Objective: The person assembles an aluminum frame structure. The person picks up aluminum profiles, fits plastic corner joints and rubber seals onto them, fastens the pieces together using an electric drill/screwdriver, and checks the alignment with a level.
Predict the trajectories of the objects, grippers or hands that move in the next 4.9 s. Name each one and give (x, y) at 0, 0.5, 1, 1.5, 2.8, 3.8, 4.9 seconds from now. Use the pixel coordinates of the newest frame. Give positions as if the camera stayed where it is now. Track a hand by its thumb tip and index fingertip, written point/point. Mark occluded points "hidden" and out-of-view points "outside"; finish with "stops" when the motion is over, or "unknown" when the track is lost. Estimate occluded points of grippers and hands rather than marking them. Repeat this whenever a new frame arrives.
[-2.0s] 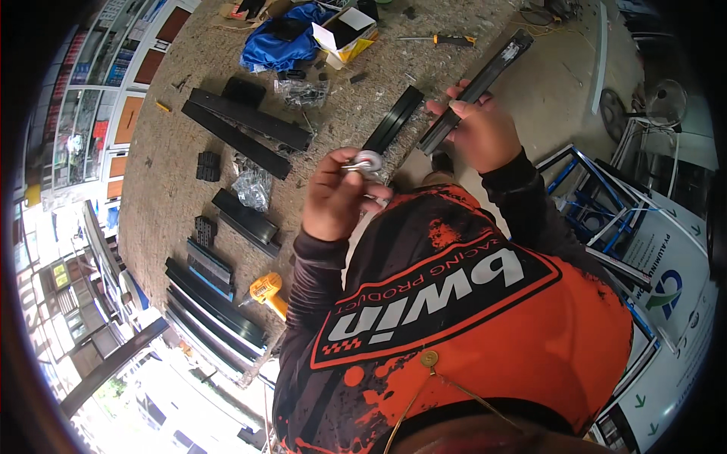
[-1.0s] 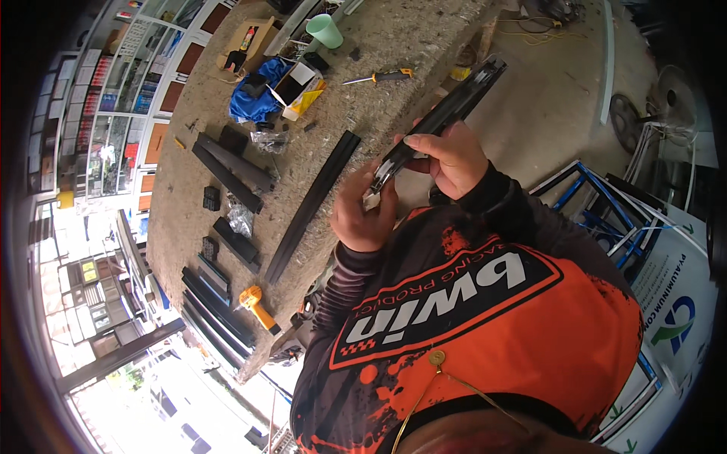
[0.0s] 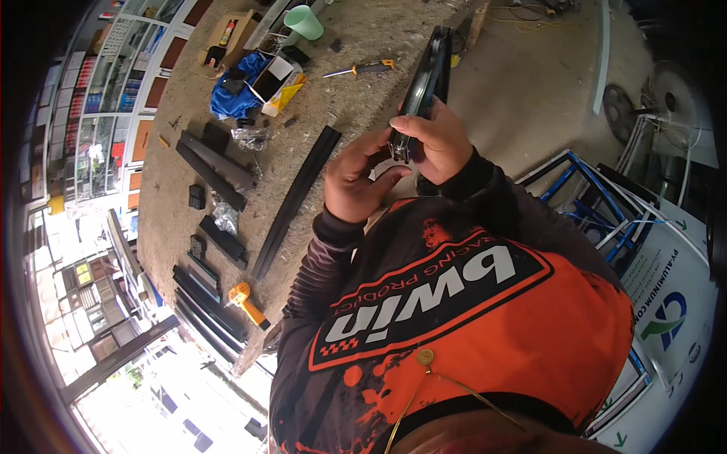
short black aluminum profile with blue film: (423, 89) (386, 85) (343, 107) (443, 175) (356, 130) (330, 111) (328, 112)
metal roller wheel assembly: (400, 148) (360, 145) (308, 164) hidden (319, 170) (308, 163) (312, 167)
black and yellow screwdriver: (363, 69) (363, 69) (363, 69) (363, 69) (256, 228) stops
left hand: (402, 173)/(388, 134) (363, 162)/(345, 143) (307, 172)/(294, 160) (379, 108)/(369, 76) (265, 240)/(258, 215) (261, 235)/(260, 225) (266, 235)/(265, 219)
right hand: (399, 122)/(401, 105) (361, 118)/(368, 97) (304, 157)/(321, 123) (381, 182)/(418, 166) (317, 157)/(340, 127) (299, 149)/(321, 118) (303, 153)/(322, 123)

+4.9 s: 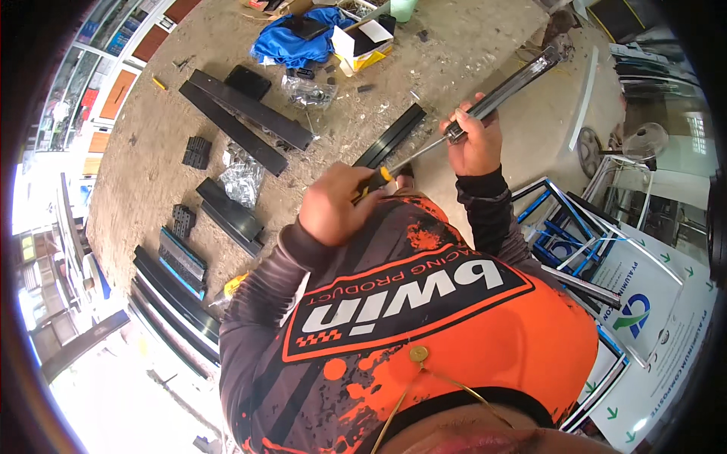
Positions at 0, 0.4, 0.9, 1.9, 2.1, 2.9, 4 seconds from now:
short black aluminum profile with blue film: (504, 91) (506, 93) (502, 87) (547, 54) (548, 49) (543, 37) (515, 54)
metal roller wheel assembly: (454, 133) (460, 138) (456, 129) (540, 64) (541, 59) (530, 50) (503, 70)
black and yellow screwdriver: (384, 176) (396, 186) (400, 179) (363, 103) (362, 103) (504, 67) (353, 109)
left hand: (381, 198)/(376, 178) (384, 192)/(382, 190) (389, 189)/(386, 181) (353, 114)/(349, 103) (354, 116)/(348, 104) (490, 82)/(485, 67) (321, 141)/(310, 131)
right hand: (463, 116)/(477, 97) (469, 122)/(482, 97) (467, 113)/(476, 92) (547, 51)/(543, 54) (548, 47)/(544, 50) (533, 36)/(533, 41) (510, 53)/(505, 56)

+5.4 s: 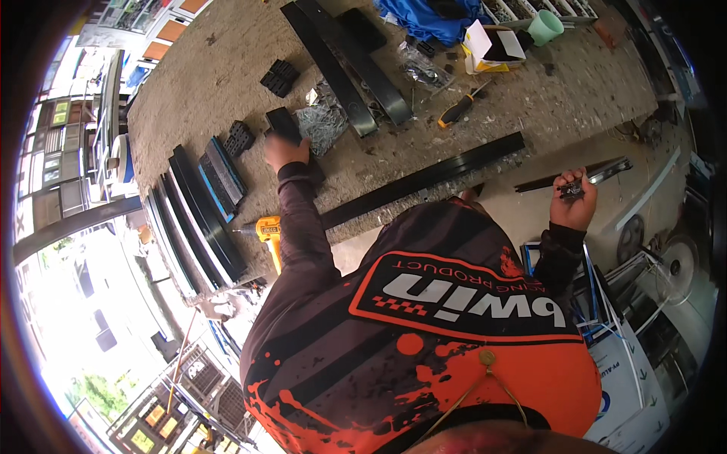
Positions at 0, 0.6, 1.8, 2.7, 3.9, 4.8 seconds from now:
short black aluminum profile with blue film: (594, 178) (586, 184) (553, 96) stops
long black aluminum profile with gray film: (329, 68) (329, 68) (300, 56) (536, 228) (522, 175) (581, 219)
black plastic corner joint: hidden hidden hidden hidden (351, 108) (520, 156)
left hand: (303, 140)/(273, 137) (331, 125)/(338, 96) (159, 168)/(141, 159) (283, 84)/(272, 79) (329, 108)/(350, 109) (526, 138)/(515, 154)
right hand: (586, 180)/(584, 170) (577, 184)/(574, 178) (518, 128)/(537, 107) (530, 248)/(536, 228) (506, 196)/(518, 179) (554, 203)/(554, 174)

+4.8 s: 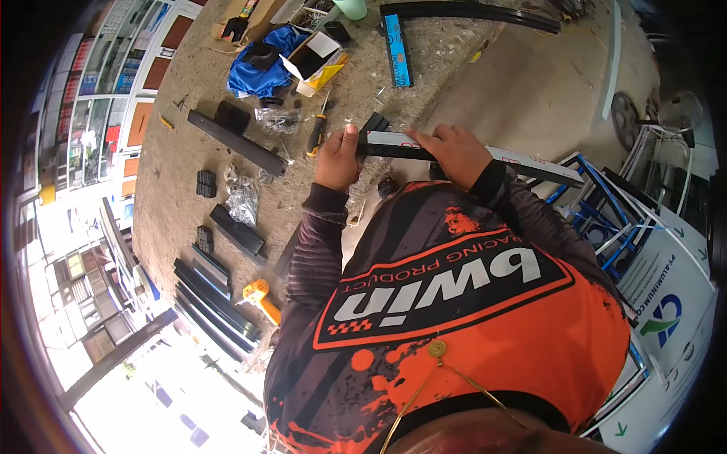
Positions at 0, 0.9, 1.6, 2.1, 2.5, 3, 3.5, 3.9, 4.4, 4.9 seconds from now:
short black aluminum profile with blue film: (396, 50) (396, 50) (396, 50) (396, 50) (392, 41) (450, 29) (552, 100) (528, 92) (492, 106) (501, 96)
long black aluminum profile with gray film: (468, 154) (444, 165) (356, 194) (322, 198) (342, 217) (382, 193) (499, 169) (493, 167) (468, 175) (460, 171)
black plastic corner joint: (360, 143) (345, 151) (290, 189) (274, 193) (285, 209) hidden hidden hidden hidden (451, 189)
left hand: (350, 126)/(359, 143) (336, 157)/(334, 138) (298, 217)/(265, 180) (302, 203)/(306, 188) (318, 217)/(316, 202) (377, 193)/(359, 172) (485, 197)/(491, 154) (484, 192)/(478, 153) (467, 198)/(453, 167) (460, 186)/(444, 162)
right hand: (439, 154)/(412, 130) (426, 178)/(399, 156) (348, 208)/(328, 184) (324, 214)/(311, 184) (394, 76)/(415, 51) (455, 66)/(458, 66) (544, 107)/(528, 101) (522, 111)/(501, 110) (490, 118)/(473, 117) (481, 123)/(468, 123)

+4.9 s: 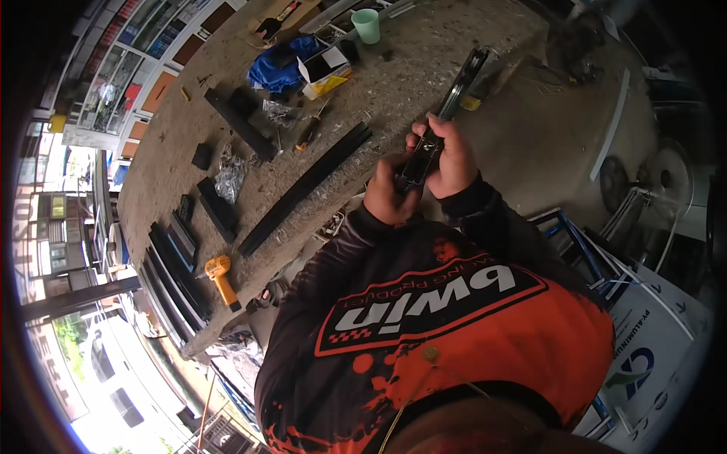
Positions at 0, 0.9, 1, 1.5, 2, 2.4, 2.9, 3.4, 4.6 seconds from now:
short black aluminum profile with blue film: (454, 96) (467, 99) (465, 101) (469, 121) (512, 136) (548, 105) (552, 74) (536, 61) (473, 113)
long black aluminum profile with gray film: (416, 165) (431, 163) (429, 166) (426, 186) (452, 183) (495, 146) (510, 108) (496, 102) (405, 167)
black plastic corner joint: (406, 179) (428, 171) (426, 172) (435, 179) (465, 177) (511, 142) (521, 108) (505, 99) (411, 163)
small metal screw: hidden hidden hidden hidden hidden hidden hidden outside (328, 83)
left hand: (418, 184)/(404, 156) (443, 184)/(417, 155) (443, 185)/(418, 155) (315, 163)/(313, 161) (308, 74)/(306, 77) (345, 15)/(344, 14) (364, 14)/(363, 13) outside/(353, 0) (335, 85)/(334, 87)
right hand: (437, 120)/(427, 122) (435, 139)/(436, 133) (434, 143)/(435, 136) (445, 150)/(448, 142) (482, 153)/(487, 150) (525, 124)/(525, 120) (533, 93)/(534, 90) (516, 82)/(518, 78) (439, 138)/(445, 132)

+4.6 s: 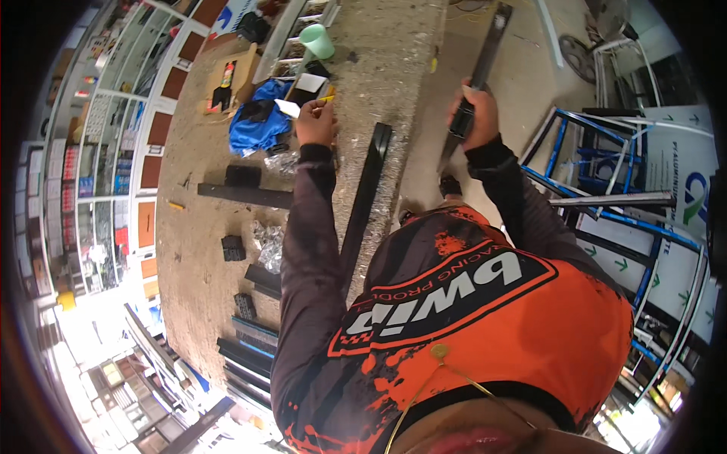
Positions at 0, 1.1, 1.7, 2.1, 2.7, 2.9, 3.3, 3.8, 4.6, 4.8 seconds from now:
short black aluminum profile with blue film: (486, 57) (448, 60) (432, 61) (430, 69) (457, 73) (447, 64) (427, 58) (444, 18) outside outside
long black aluminum profile with gray film: (457, 134) (418, 142) (408, 145) (413, 144) (432, 165) (433, 160) (426, 141) (431, 109) (499, 54) (504, 49)
black plastic corner joint: (460, 127) (417, 139) (405, 141) (413, 142) hidden hidden hidden hidden hidden hidden
yellow cordless drill: (311, 341) (311, 341) (311, 341) (311, 341) (311, 341) (311, 341) (309, 346) (360, 246) (517, 157) (533, 149)
small metal screw: (329, 101) (407, 161) (400, 159) (404, 159) hidden hidden hidden hidden hidden hidden
left hand: (339, 100)/(338, 103) (416, 162)/(401, 158) (401, 162)/(391, 160) (406, 161)/(399, 159) (295, 292)/(288, 291) (302, 348)/(293, 349) (320, 349)/(310, 352) (381, 240)/(340, 221) (499, 152)/(481, 140) (519, 153)/(500, 121)
right hand: (472, 91)/(470, 85) (423, 97)/(420, 97) (420, 90)/(410, 96) (421, 101)/(414, 104) (460, 90)/(440, 95) (454, 83)/(436, 90) (435, 62)/(420, 71) (444, 33)/(431, 44) (503, 9)/(490, 17) (508, 9)/(495, 16)

